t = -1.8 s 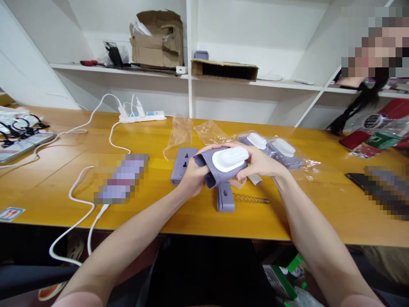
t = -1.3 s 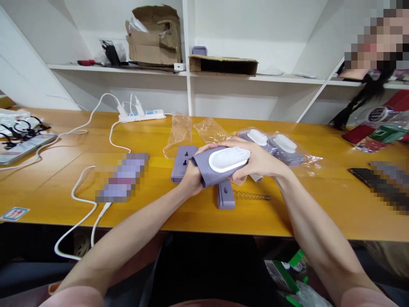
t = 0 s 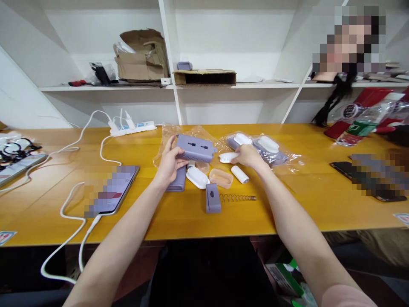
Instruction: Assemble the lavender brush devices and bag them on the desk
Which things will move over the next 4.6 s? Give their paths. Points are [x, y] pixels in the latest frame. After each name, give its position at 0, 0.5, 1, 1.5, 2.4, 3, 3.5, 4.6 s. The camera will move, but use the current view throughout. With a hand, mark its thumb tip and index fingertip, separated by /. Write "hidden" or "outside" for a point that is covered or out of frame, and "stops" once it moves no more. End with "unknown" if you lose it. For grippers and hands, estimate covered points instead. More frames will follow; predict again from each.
white oval brush head: [228, 158] [231, 159] [234, 161] [237, 162] stops
lavender shell with inner spring: [178, 179] [178, 179] [178, 179] [163, 167] [172, 159] [173, 149] [175, 150] [169, 151]
left hand: [184, 150]/[178, 136] [190, 148]/[183, 135] [190, 165]/[180, 155] [182, 156]/[172, 144] [185, 149]/[181, 139] [187, 145]/[183, 143] [185, 151]/[182, 144] [199, 157]/[196, 147]
right hand: [232, 161]/[234, 157] [209, 163]/[210, 135] [207, 153]/[218, 144] [201, 151]/[213, 146] [229, 158]/[231, 151] [196, 174]/[198, 155] [195, 179]/[200, 170] [203, 168]/[204, 155]

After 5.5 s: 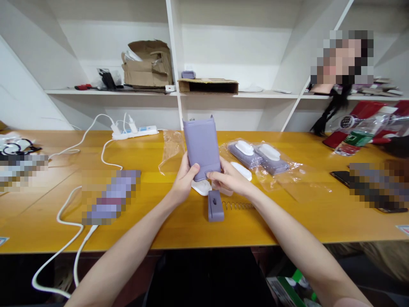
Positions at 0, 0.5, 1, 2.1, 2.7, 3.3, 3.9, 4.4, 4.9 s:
lavender shell with inner spring: [202, 149] [203, 151] [204, 150] [227, 160] [225, 169] [226, 193] [217, 167] [225, 165] [185, 137]
left hand: [199, 161]/[197, 149] [197, 164]/[194, 148] [208, 171]/[196, 146] [225, 189]/[214, 158] [217, 188]/[211, 169] unknown
right hand: [206, 175]/[207, 164] [205, 177]/[206, 165] [204, 176]/[205, 159] [231, 151]/[227, 142] [216, 189]/[212, 159] [211, 198]/[200, 180] [211, 196]/[211, 141] [227, 169]/[217, 143] [231, 146]/[230, 142]

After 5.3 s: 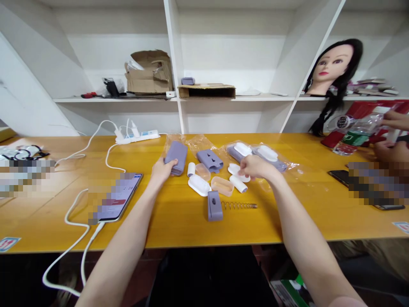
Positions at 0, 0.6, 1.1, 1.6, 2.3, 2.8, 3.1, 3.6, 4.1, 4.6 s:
lavender shell with inner spring: [176, 159] [173, 167] stops
small lavender end cap: [215, 206] [215, 206] [215, 206] [202, 187] [185, 157] [188, 158] [191, 158] [195, 158] stops
metal coil spring: [239, 206] [239, 206] [239, 206] [225, 191] hidden hidden hidden hidden hidden hidden
lavender device with white brush: [240, 152] [240, 152] [240, 152] [240, 152] [240, 152] [240, 152] [240, 152] [240, 152] [241, 153] [237, 144]
left hand: [177, 160]/[171, 159] [174, 166]/[166, 168] [218, 218]/[229, 191] [205, 198]/[213, 179] [193, 158]/[181, 153] [202, 149]/[191, 146] [203, 151]/[192, 148] [202, 162]/[195, 156] [204, 163]/[202, 156] [212, 154]/[216, 153]
right hand: [240, 174]/[243, 174] [244, 166]/[244, 166] [246, 163]/[247, 166] [230, 196]/[228, 199] [232, 159]/[231, 154] [259, 160]/[259, 160] [265, 177]/[263, 179] [250, 154]/[254, 148] [249, 157]/[245, 156] [246, 151]/[241, 153]

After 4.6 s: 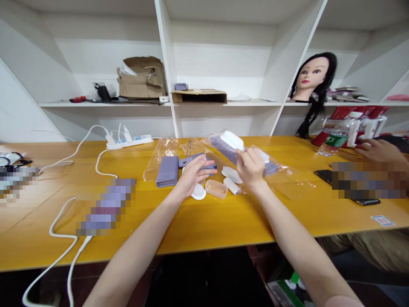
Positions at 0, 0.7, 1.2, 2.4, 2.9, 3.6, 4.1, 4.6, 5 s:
lavender device with white brush: [229, 147] [186, 157] [191, 161] [258, 172] [310, 178] [212, 178] [201, 177] [223, 161] [223, 162]
clear plastic bag: [231, 151] [198, 168] [195, 170] [224, 152] [229, 155] [213, 150] stops
translucent plastic cover: hidden hidden hidden [236, 154] [276, 156] [187, 172] [170, 176] [159, 174] [172, 190]
small white roller: hidden hidden hidden [237, 154] [277, 156] hidden hidden [201, 153] [201, 154]
left hand: [205, 157]/[209, 156] [172, 150]/[178, 147] [178, 150]/[183, 148] [209, 144]/[214, 148] [214, 142]/[212, 143] [188, 164]/[190, 167] [177, 162]/[181, 168] [162, 159]/[167, 164] [178, 179]/[182, 174]
right hand: [238, 153]/[233, 155] [224, 184]/[210, 177] [208, 184]/[201, 187] [272, 185]/[271, 187] [333, 192]/[336, 203] [227, 175]/[226, 178] [215, 170]/[219, 177] [239, 158]/[237, 167] [240, 157]/[236, 166]

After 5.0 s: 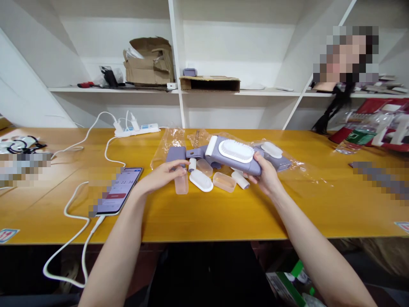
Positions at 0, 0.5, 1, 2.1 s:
lavender device with white brush: [235, 155] [227, 162] [225, 165] [214, 159]
translucent plastic cover: [181, 182] [178, 192] [178, 192] hidden
small white roller: [211, 146] [203, 157] [201, 160] [191, 145]
left hand: [186, 170]/[191, 166] [180, 176]/[190, 175] [184, 174]/[194, 173] [194, 154]/[195, 153]
right hand: [254, 152]/[248, 161] [245, 156]/[242, 165] [242, 157]/[242, 168] [237, 159]/[229, 166]

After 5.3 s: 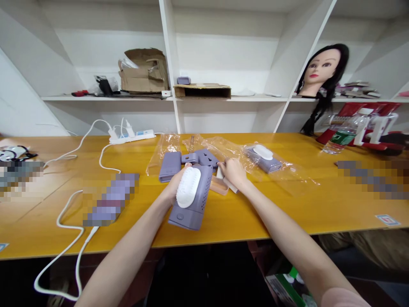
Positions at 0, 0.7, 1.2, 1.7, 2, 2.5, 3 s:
lavender device with white brush: [191, 195] [195, 188] [200, 172] [206, 189] [215, 169] [220, 171] [222, 175]
left hand: [193, 162]/[195, 175] [185, 161]/[198, 165] unknown
right hand: [219, 162]/[222, 168] [200, 191]/[205, 153] [199, 186]/[212, 148] [222, 178]/[210, 154] [231, 163]/[226, 142] [235, 162]/[230, 139] [234, 165]/[229, 139]

